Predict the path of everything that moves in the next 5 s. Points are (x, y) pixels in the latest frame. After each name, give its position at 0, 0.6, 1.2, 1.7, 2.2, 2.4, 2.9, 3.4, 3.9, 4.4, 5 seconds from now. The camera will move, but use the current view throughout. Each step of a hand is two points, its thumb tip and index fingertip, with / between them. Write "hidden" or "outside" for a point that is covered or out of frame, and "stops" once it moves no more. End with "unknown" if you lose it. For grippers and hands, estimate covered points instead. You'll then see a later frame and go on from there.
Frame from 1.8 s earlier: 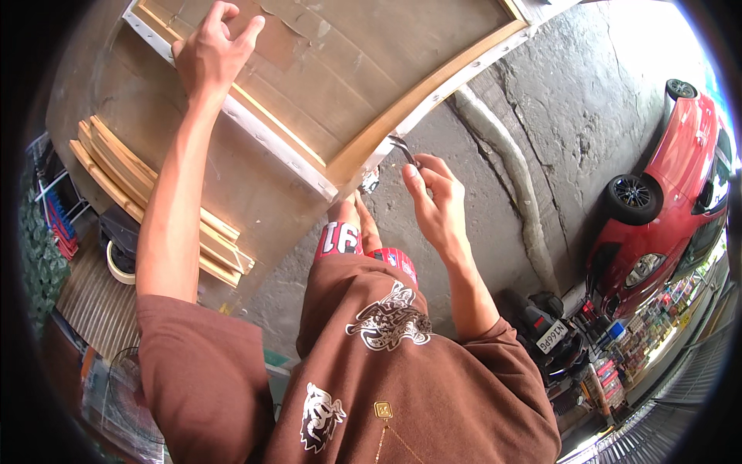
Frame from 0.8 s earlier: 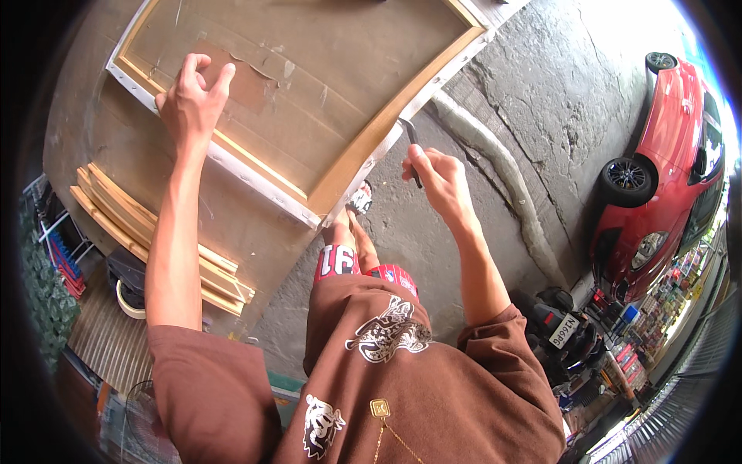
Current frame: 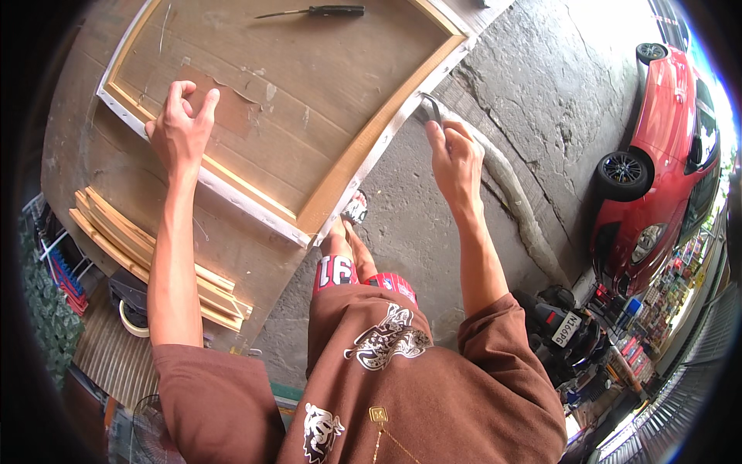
wooden stretcher frame with white canvas edge: (284, 85) (285, 82) (282, 82) (279, 82) (278, 68) (276, 66) (274, 63) (272, 55) stops
dark long-nose pliers: (436, 113) (427, 115) (459, 89) (455, 107) (466, 89) (454, 93) (451, 94) (443, 93) (439, 84) (472, 104) (480, 64)
right hand: (429, 126)/(440, 148) (425, 120)/(427, 147) (458, 99)/(459, 125) (464, 90)/(475, 127) (466, 103)/(465, 129) (454, 104)/(460, 124) (443, 101)/(456, 113) (438, 98)/(445, 129) (438, 91)/(429, 124) (469, 111)/(465, 130) (482, 73)/(475, 94)

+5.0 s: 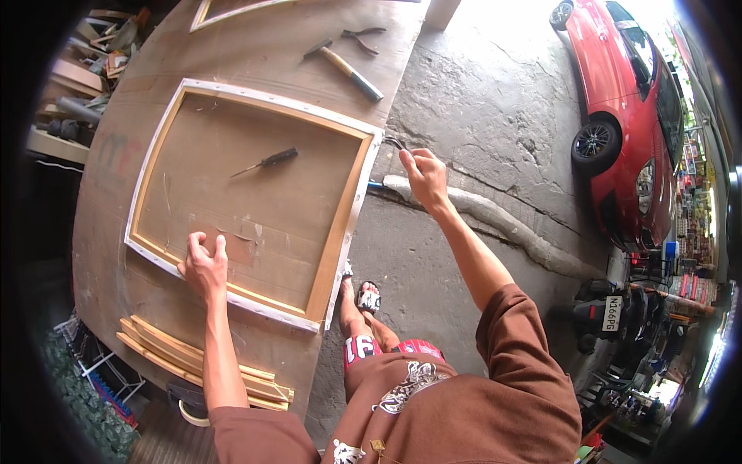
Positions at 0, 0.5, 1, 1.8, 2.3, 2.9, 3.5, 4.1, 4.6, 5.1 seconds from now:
dark long-nose pliers: (399, 146) (388, 154) (391, 167) (397, 145) (395, 145) (391, 144) (393, 158) (401, 104) (315, 81) (316, 83)
left hand: (219, 238)/(204, 238) (220, 240)/(204, 239) (221, 240)/(205, 240) (221, 241)/(205, 240) (221, 241)/(205, 240) (221, 242)/(205, 242) (222, 244)/(205, 243) (223, 246)/(207, 243) (203, 254)/(185, 258) (198, 256)/(175, 263)
right hand: (402, 154)/(408, 171) (391, 164)/(400, 178) (394, 157)/(403, 183) (401, 154)/(407, 170) (396, 155)/(406, 169) (394, 155)/(402, 180) (402, 149)/(408, 173) (408, 115)/(423, 126) (327, 105)/(332, 96) (288, 174)/(283, 171)

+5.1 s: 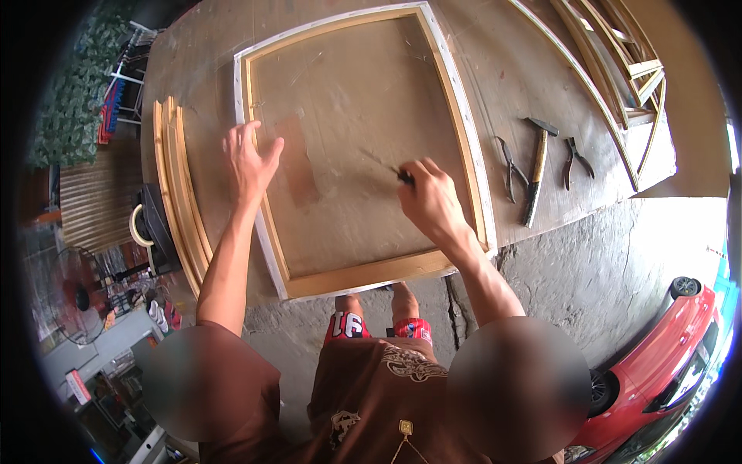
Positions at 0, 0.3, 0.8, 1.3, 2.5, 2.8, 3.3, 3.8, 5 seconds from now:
wooden stretcher frame with white canvas edge: (357, 151) (369, 151) (366, 164) (313, 171) (379, 175) (377, 189) (374, 195) (348, 204) (326, 218)
black-handled screwdriver: (400, 174) (434, 297) (401, 300) (469, 244) (519, 154) (531, 161) (509, 287) hidden hidden
left hand: (278, 138)/(257, 122) (276, 77)/(260, 53) (277, 54)/(270, 42) (149, 185)/(146, 177) (233, 208)/(224, 191) (218, 193)/(213, 179) (282, 219)/(260, 229) (286, 201)/(268, 200) (295, 201)/(276, 188)
right hand: (409, 188)/(409, 178) (410, 291)/(414, 298) (381, 293)/(387, 294) (447, 253)/(452, 242) (510, 157)/(517, 153) (516, 166)/(522, 157) (527, 273)/(511, 276) (382, 318)/(376, 299) (326, 332)/(307, 304)

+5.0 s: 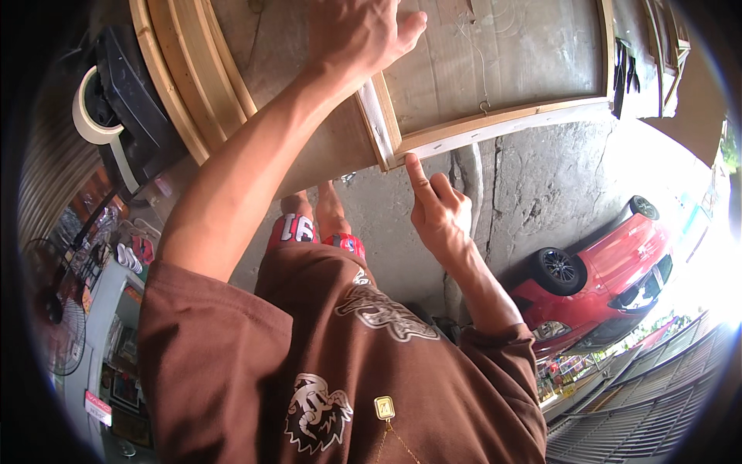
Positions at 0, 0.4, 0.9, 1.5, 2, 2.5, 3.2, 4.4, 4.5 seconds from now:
wooden stretcher frame with white canvas edge: (481, 41) (480, 46) (488, 58) (489, 45) (487, 35) (501, 13) (490, 8) (486, 34) (486, 32)
left hand: (419, 12)/outside (414, 10)/outside (415, 9)/outside (418, 12)/outside (419, 17)/outside (399, 11)/outside (401, 7)/outside (408, 12)/outside (409, 11)/outside
right hand: (424, 194)/(410, 156) (421, 187)/(408, 153) (451, 169)/(454, 144) (479, 163)/(457, 143) (454, 190)/(447, 152) (418, 177)/(423, 135) (417, 169)/(417, 132) (430, 161)/(432, 140) (430, 159)/(433, 139)

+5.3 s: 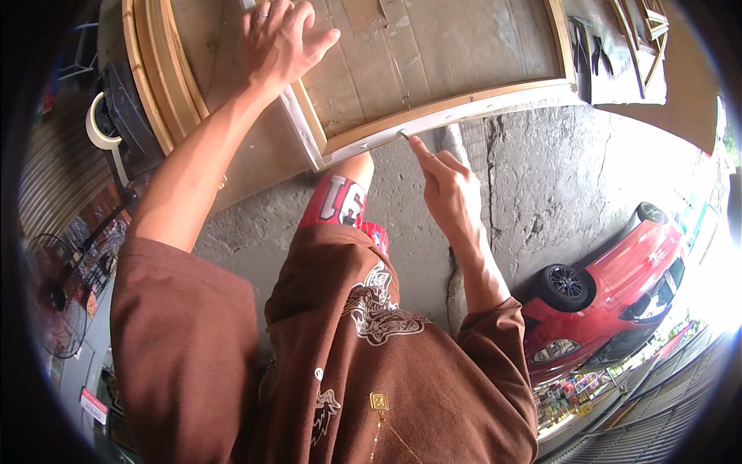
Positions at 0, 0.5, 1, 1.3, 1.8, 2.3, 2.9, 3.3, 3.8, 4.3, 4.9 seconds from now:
black-handled screwdriver: (410, 140) (422, 157) hidden hidden hidden hidden hidden hidden (497, 150) hidden hidden
right hand: (428, 169)/(413, 141) (430, 175)/(415, 138) (420, 163)/(409, 135) (410, 155)/(408, 134) (465, 144)/(458, 121) (473, 152)/(457, 123) (440, 135)/(451, 116) (449, 142)/(450, 116) (483, 136)/(486, 116) (504, 128)/(496, 107) (493, 140)/(490, 111)

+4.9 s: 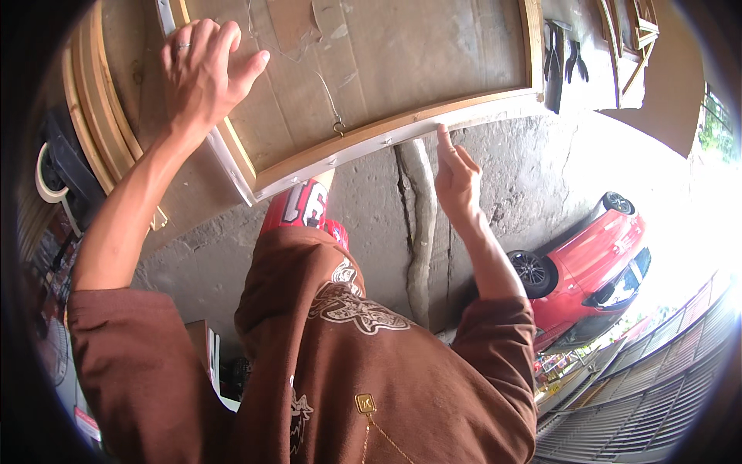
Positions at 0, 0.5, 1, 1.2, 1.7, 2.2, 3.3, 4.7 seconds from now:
wooden stretcher frame with white canvas edge: (354, 49) (350, 50) (354, 42) (357, 42) (370, 54) (374, 57) (381, 51) (407, 56)
left hand: (258, 53)/(229, 48) (254, 54)/(225, 49) (251, 54)/(223, 49) (250, 56)/(223, 53) (237, 52)/(210, 47) (240, 57)/(214, 51) (247, 52)/(225, 22) (452, 134)/(460, 104)
right hand: (442, 153)/(439, 123) (429, 141)/(437, 122) (463, 149)/(466, 127) (483, 140)/(478, 117) (501, 136)/(476, 112) (485, 152)/(471, 117) (458, 136)/(466, 114) (493, 146)/(487, 124)

